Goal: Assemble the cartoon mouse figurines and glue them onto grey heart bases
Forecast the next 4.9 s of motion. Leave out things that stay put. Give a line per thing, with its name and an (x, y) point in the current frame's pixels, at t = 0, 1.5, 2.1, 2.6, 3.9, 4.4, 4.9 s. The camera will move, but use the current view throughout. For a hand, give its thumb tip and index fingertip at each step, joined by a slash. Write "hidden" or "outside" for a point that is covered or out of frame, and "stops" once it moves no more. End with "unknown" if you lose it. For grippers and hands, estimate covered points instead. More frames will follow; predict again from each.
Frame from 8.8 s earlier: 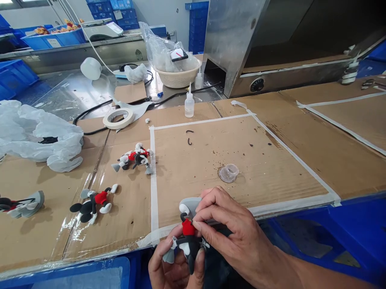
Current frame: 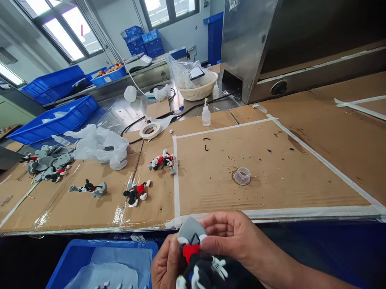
cartoon mouse figurine with megaphone on grey heart base: (193, 255) (175, 247) (171, 268) (176, 264) (175, 265) (175, 263) (167, 256)
left hand: (176, 234)/(187, 234) (170, 233)/(164, 225) (171, 241)/(169, 227) (174, 237)/(169, 230) (177, 235)/(171, 231) (178, 239)/(171, 231) (174, 245)/(163, 226)
right hand: (197, 247)/(190, 232) (194, 231)/(198, 230) (190, 257)/(199, 247) (190, 279)/(191, 231) (189, 260)/(190, 228) (189, 265)/(189, 229) (191, 276)/(185, 227)

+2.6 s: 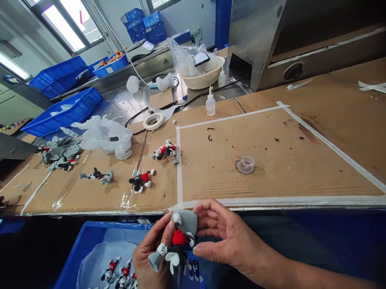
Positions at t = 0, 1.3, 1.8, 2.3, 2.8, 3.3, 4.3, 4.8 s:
cartoon mouse figurine with megaphone on grey heart base: (179, 242) (177, 243) (178, 241) (171, 235) (173, 251) (171, 244) (173, 243) (176, 244)
left hand: (177, 219)/(172, 213) (179, 217)/(174, 215) (180, 221)/(174, 215) (177, 226)/(167, 211) (167, 226)/(162, 217) (173, 221)/(167, 216) (176, 223)/(172, 217) (178, 222)/(176, 216)
right hand: (191, 254)/(193, 215) (191, 239)/(192, 212) (190, 243)/(192, 213) (192, 252)/(187, 212) (196, 234)/(193, 231) (190, 228)/(190, 229) (190, 239)/(199, 234) (193, 237)/(184, 231)

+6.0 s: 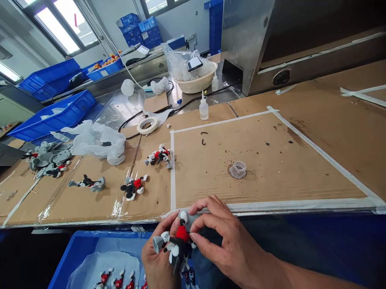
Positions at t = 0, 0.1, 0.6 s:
cartoon mouse figurine with megaphone on grey heart base: (180, 238) (183, 236) (190, 222)
left hand: (185, 219)/(180, 214) (185, 216)/(180, 212) (190, 208)/(182, 206)
right hand: (196, 233)/(193, 238) (197, 230)/(195, 235) (203, 216)/(203, 224)

